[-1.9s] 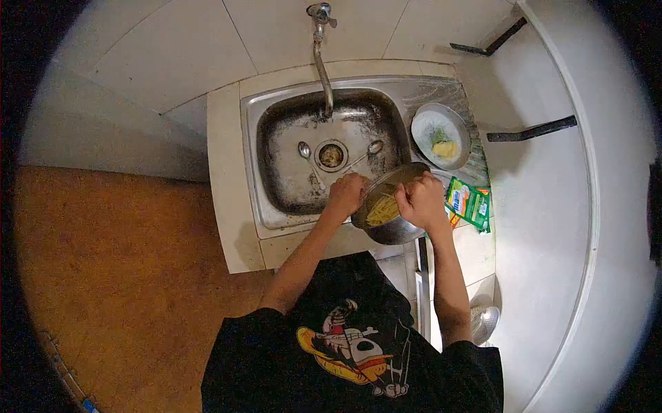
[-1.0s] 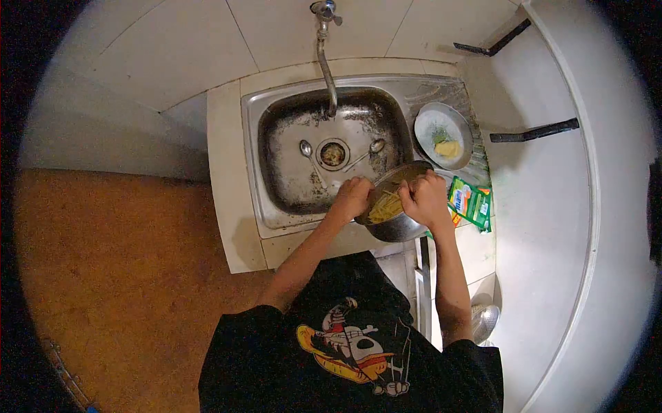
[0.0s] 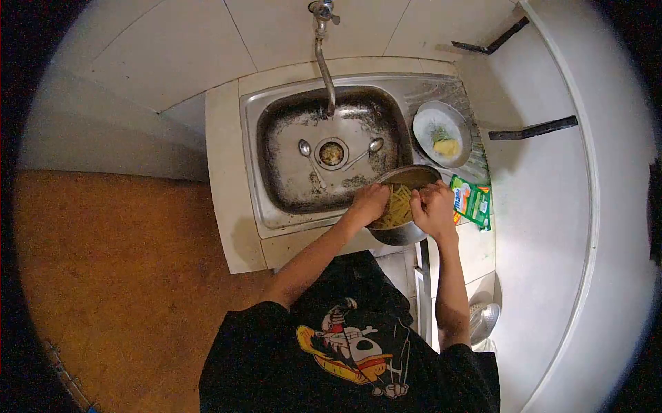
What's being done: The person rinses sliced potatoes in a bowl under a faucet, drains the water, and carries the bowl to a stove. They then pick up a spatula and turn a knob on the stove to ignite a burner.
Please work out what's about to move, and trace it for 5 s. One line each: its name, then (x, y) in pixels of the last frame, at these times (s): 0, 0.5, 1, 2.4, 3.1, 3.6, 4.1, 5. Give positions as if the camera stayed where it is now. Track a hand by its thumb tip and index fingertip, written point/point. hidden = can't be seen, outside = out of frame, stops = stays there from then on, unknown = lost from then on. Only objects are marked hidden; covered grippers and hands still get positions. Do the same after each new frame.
stainless steel pot: (404, 204) (407, 208) (403, 203) (398, 219) (397, 227) (392, 224) (393, 225) (395, 213)
yellow potato strips: (397, 206) (401, 211) (397, 207) (388, 219) (388, 216) (382, 213) (383, 213) (385, 207)
metal faucet lever: (329, 15) (329, 15) (329, 15) (334, 18) (335, 15) (350, 12) (345, 11) (345, 11)
left hand: (383, 197)/(379, 197) (385, 204)/(386, 199) (383, 195)/(381, 186) (344, 28)/(341, 20) (346, 20)/(341, 14) (355, 12)/(351, 8) (275, 84)/(279, 89) (340, 126)/(337, 134)
right hand: (415, 192)/(423, 203) (423, 203)/(427, 214) (419, 207)/(425, 210) (415, 242)/(422, 251) (411, 258)/(414, 258) (414, 252)/(427, 247) (410, 251)/(412, 249) (413, 240)/(407, 243)

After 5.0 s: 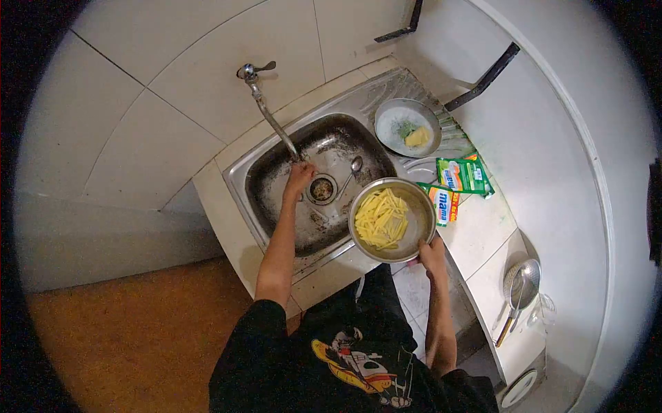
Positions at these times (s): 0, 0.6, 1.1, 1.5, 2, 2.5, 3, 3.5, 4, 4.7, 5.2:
stainless steel pot: (392, 220) (351, 193) (348, 183) (361, 175) (363, 161) (356, 159) (352, 158) (348, 155) (340, 149) (330, 137) (333, 130)
yellow potato strips: (381, 219) (348, 193) (344, 179) (358, 164) (359, 151) (353, 149) (352, 148) (349, 147) (341, 138) (337, 129) (340, 122)
left hand: (314, 164)/(316, 172) (303, 183)/(308, 187) (308, 191)/(309, 187) (315, 190)/(316, 184) (338, 175)/(330, 156) (336, 176)/(326, 147) (336, 170)/(319, 129) (336, 162)/(324, 124) (326, 154)/(320, 120) (325, 147)/(319, 109) (327, 140)/(318, 108)
right hand: (417, 237)/(414, 242) (381, 204)/(392, 202) (376, 196)/(383, 193) (389, 195)/(403, 178) (393, 188)/(408, 168) (392, 185)/(404, 166) (391, 186)/(404, 162) (390, 180)/(403, 155) (381, 176)/(397, 149) (378, 165)/(391, 134) (379, 159)/(398, 129)

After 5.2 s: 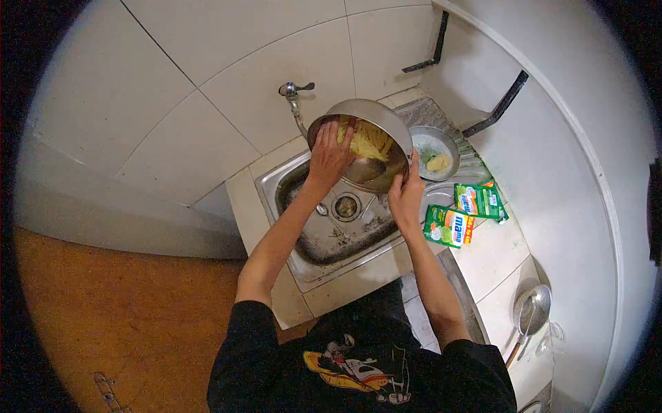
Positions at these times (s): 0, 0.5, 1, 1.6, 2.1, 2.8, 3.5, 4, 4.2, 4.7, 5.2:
stainless steel pot: (361, 147) (364, 142) (368, 138) (371, 141) (370, 163) (361, 145) (359, 124) (364, 114) (366, 110) stops
yellow potato strips: (367, 140) (372, 137) (374, 132) (376, 139) (377, 159) (370, 141) (371, 123) (377, 112) (378, 110) stops
left hand: (355, 157)/(349, 127) (361, 151)/(353, 125) (367, 148)/(357, 118) (366, 149)/(362, 119) (379, 186)/(373, 133) (366, 161)/(359, 124) (368, 142)/(360, 106) (373, 131)/(365, 96) (374, 126)/(365, 93) (371, 127)/(363, 96) (368, 129)/(360, 93)
right hand: (399, 176)/(417, 150) (402, 174)/(421, 147) (406, 170)/(428, 142) (407, 173)/(427, 147) (403, 191)/(417, 172) (400, 175)/(414, 151) (399, 159)/(417, 134) (406, 150)/(427, 122) (407, 148)/(430, 118) stops

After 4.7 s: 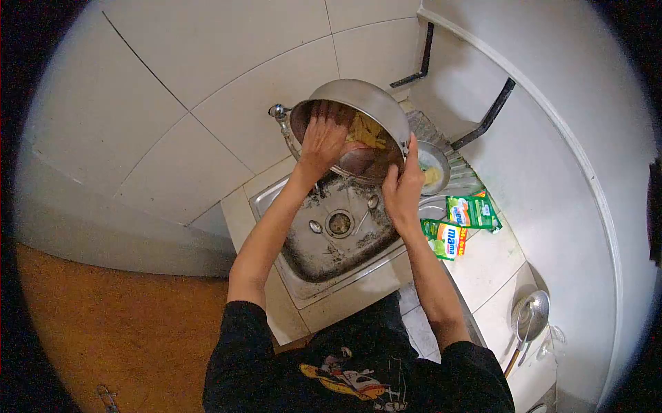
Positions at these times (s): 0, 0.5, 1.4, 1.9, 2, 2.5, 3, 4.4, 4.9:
stainless steel pot: (351, 131) (350, 127) (343, 110) (347, 103) (349, 108) (364, 175) (361, 204) (336, 208) (333, 203)
yellow potato strips: (364, 130) (366, 127) (358, 115) (360, 113) (362, 120) (369, 175) (354, 201) (336, 205) (335, 198)
left hand: (358, 146)/(348, 116) (356, 148)/(346, 112) (357, 126)/(343, 91) (355, 119)/(344, 87) (356, 120)/(348, 89) (357, 182)/(371, 150) (360, 217)/(365, 202) (343, 217)/(325, 206) (344, 222)/(318, 194)
right hand: (394, 168)/(416, 136) (394, 167)/(417, 133) (390, 156)/(417, 117) (397, 152)/(425, 109) (399, 151)/(424, 112) (397, 195)/(407, 179) (386, 224)/(389, 221) (365, 213)/(369, 202) (363, 210)/(368, 194)

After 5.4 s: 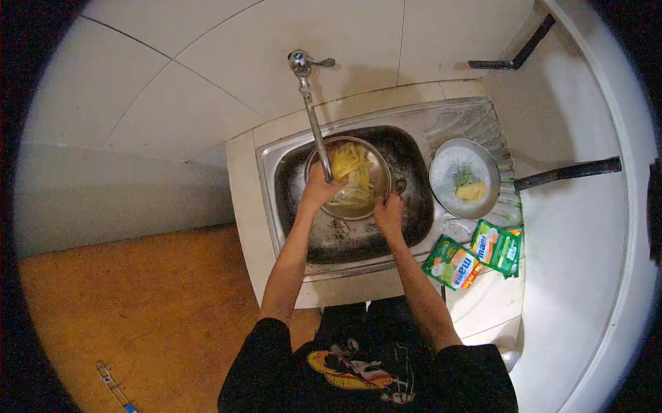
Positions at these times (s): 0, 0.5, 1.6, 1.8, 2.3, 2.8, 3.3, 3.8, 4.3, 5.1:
stainless steel pot: (349, 179) (349, 186) (352, 196) (349, 195) (351, 199) (353, 195) (355, 195) (359, 192) (364, 188) (353, 201)
yellow potato strips: (352, 171) (356, 179) (361, 204) (357, 205) (364, 202) (361, 200) (366, 202) (370, 195) (368, 193) (357, 201)
left hand: (350, 182)/(325, 148) (357, 196)/(341, 159) (358, 216)/(355, 187) (356, 202)/(345, 184) (367, 208)/(352, 179) (350, 205)/(336, 173) (349, 209)/(344, 179) (371, 215)/(366, 181) (351, 195)/(350, 179) (347, 186)/(346, 184)
right hand: (378, 196)/(385, 186) (377, 205)/(389, 186) (383, 209)/(390, 205) (381, 213)/(386, 210) (383, 213)/(388, 201) (388, 212)/(392, 197) (390, 210)/(396, 195) (391, 210)/(399, 205) (394, 207)/(395, 205) (384, 216)/(388, 209)

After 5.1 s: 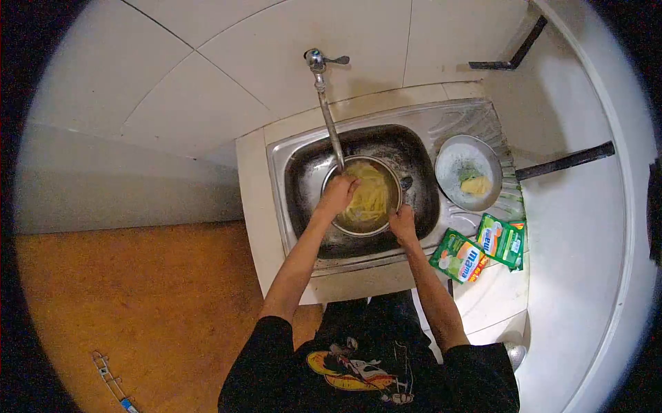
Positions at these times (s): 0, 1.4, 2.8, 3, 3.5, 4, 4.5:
stainless steel pot: (361, 196) (382, 207) (397, 216) (397, 220) (400, 218) (401, 221) (407, 221)
yellow potato strips: (365, 196) (378, 208) (388, 217) (388, 221) (391, 219) (394, 221) (403, 222)
metal faucet lever: (335, 60) (335, 60) (324, 70) (320, 72) (316, 71) stops
left hand: (356, 181)/(355, 179) (333, 184)/(326, 171) (329, 80)/(326, 71) (325, 83)/(323, 74) (320, 84)/(319, 73) (316, 83)/(316, 72) (345, 213)/(345, 202)
right hand: (391, 211)/(395, 204) (408, 233)/(412, 217) (419, 247)/(422, 243) (419, 251)/(423, 246) (421, 249)/(429, 242) (425, 250)/(433, 243) (429, 256)/(439, 243)

